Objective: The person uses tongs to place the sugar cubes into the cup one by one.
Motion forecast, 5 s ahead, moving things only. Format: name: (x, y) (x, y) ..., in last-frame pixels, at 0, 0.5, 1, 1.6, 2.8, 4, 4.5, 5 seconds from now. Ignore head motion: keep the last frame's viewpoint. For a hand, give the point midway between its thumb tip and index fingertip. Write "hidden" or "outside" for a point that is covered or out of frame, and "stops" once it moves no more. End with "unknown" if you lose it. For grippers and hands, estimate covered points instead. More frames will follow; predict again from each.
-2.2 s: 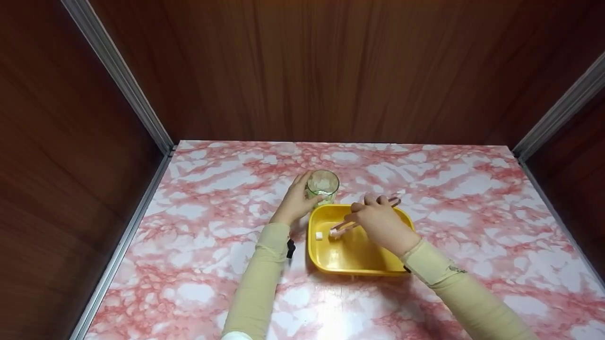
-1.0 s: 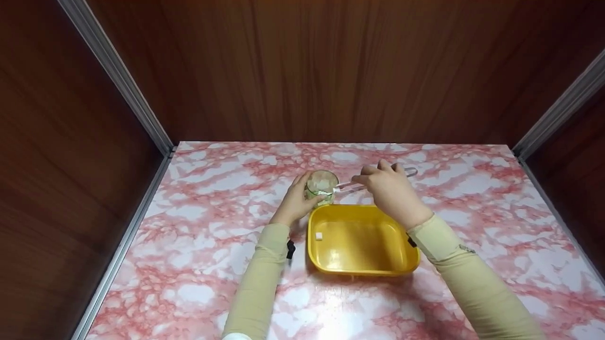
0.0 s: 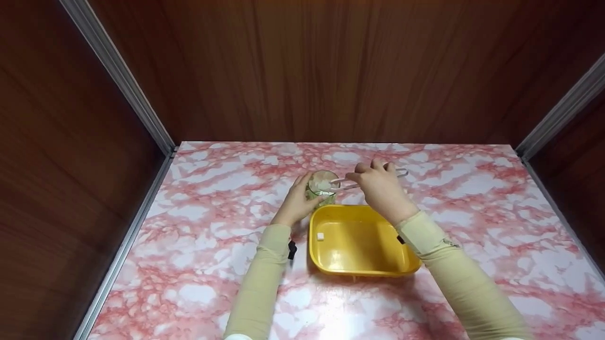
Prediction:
pink tongs: (369, 179) (370, 182) (372, 192) (369, 203) (353, 221) stops
right hand: (360, 175) (361, 178) (361, 187) (358, 199) (349, 224) (344, 225) (345, 225) (350, 223)

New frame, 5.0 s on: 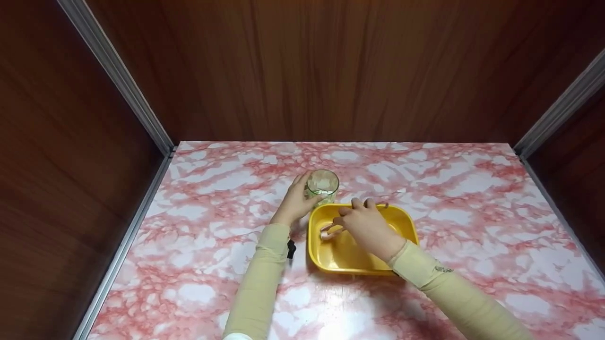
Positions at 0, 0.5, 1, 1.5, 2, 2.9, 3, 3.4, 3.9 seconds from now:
pink tongs: (354, 220) (359, 215) (368, 205) (374, 193) (371, 179) stops
white sugar cube: (323, 235) (327, 230) (334, 218) (336, 203) (334, 186) (329, 186) (329, 186) hidden hidden
right hand: (349, 222) (350, 218) (361, 205) (365, 191) (361, 176) stops

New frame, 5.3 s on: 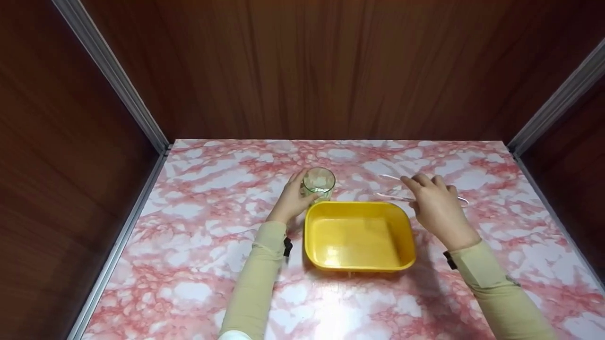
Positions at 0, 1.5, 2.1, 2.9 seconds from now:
pink tongs: (422, 193) (456, 254) stops
right hand: (409, 187) (449, 244) stops

